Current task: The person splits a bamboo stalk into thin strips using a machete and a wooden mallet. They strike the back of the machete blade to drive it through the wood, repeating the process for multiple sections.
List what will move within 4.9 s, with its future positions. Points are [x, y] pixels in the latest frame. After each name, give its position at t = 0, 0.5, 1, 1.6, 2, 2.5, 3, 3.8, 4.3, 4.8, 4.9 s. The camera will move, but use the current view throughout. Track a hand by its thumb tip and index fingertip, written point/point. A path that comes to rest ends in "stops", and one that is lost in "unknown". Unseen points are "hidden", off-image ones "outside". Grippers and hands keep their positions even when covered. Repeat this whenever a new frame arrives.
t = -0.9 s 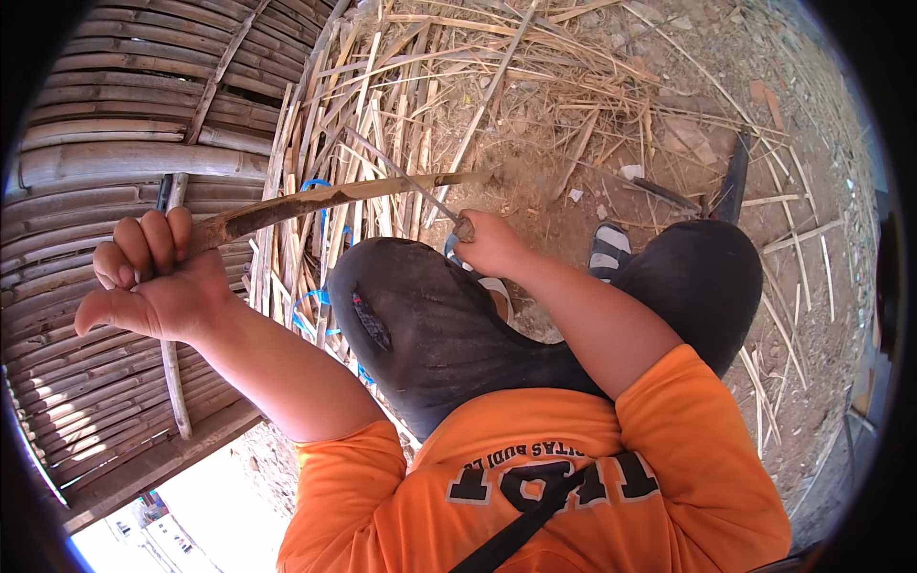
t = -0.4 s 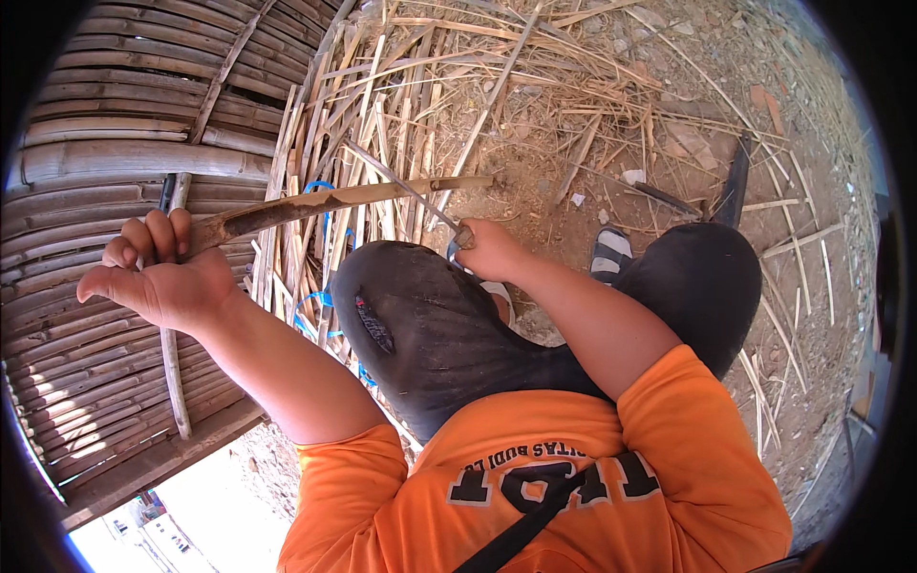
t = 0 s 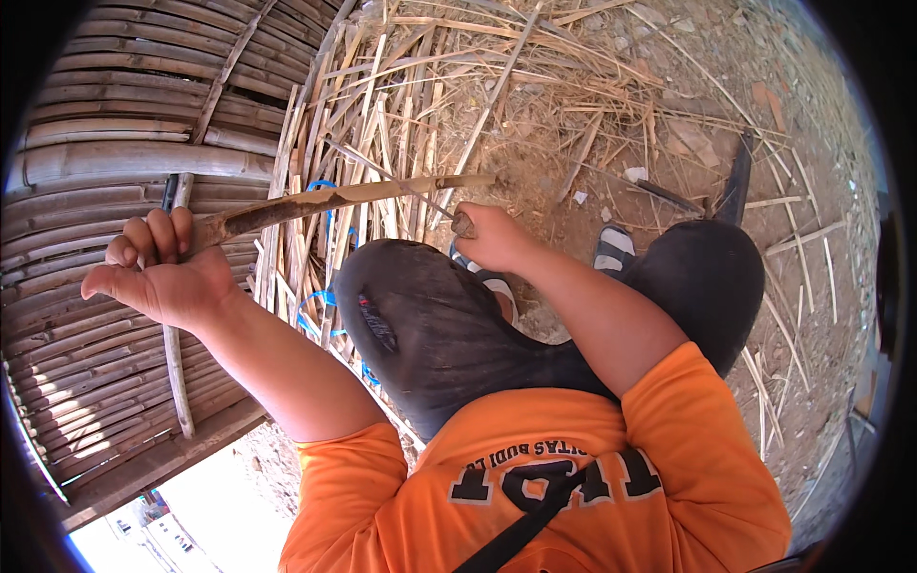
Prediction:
long tapered bamboo strip: [332, 198] [337, 198] [358, 176] [364, 160] [363, 164] [363, 166] stops
machete: [400, 185] [453, 172] [445, 147] [403, 170] [371, 177] [371, 186] [382, 182] [431, 167] [442, 170] [450, 183] [447, 173]
left hand: [81, 294]/[134, 255] [81, 288]/[132, 252] [121, 259]/[168, 241] [117, 239]/[164, 211] [128, 251]/[167, 217] [134, 261]/[169, 229] [137, 265]/[170, 231] [135, 262]/[170, 232] [134, 261]/[169, 228] [132, 257]/[167, 225] [135, 263]/[168, 233]
right hand: [466, 243]/[467, 228] [483, 234]/[490, 221] [474, 219]/[482, 203] [455, 234]/[462, 215] [447, 240]/[451, 216] [452, 243]/[453, 223] [460, 239]/[463, 222] [473, 233]/[478, 219] [480, 233]/[486, 220] stops

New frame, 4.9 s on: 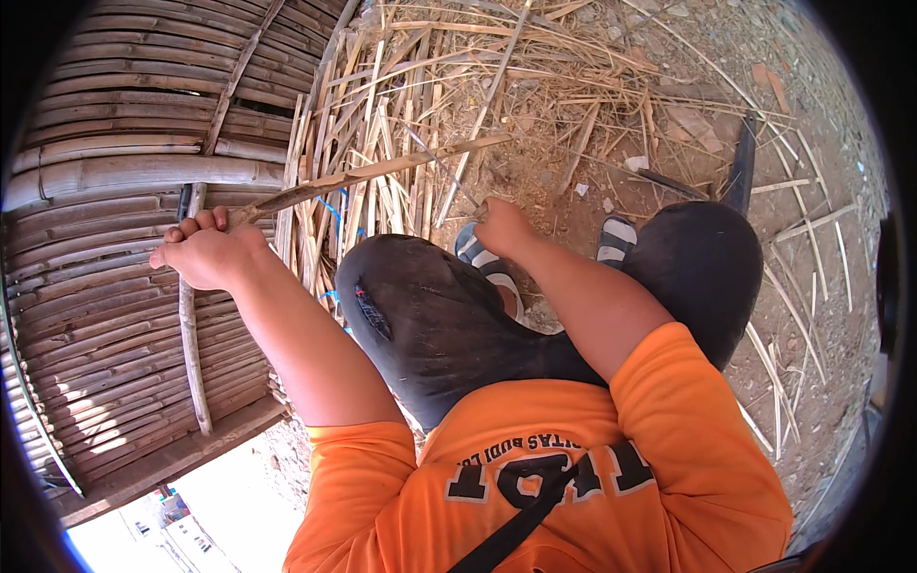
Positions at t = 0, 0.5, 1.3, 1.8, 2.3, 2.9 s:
machete: [444, 172] [456, 175] [435, 158] [442, 163] [466, 172] [459, 166]

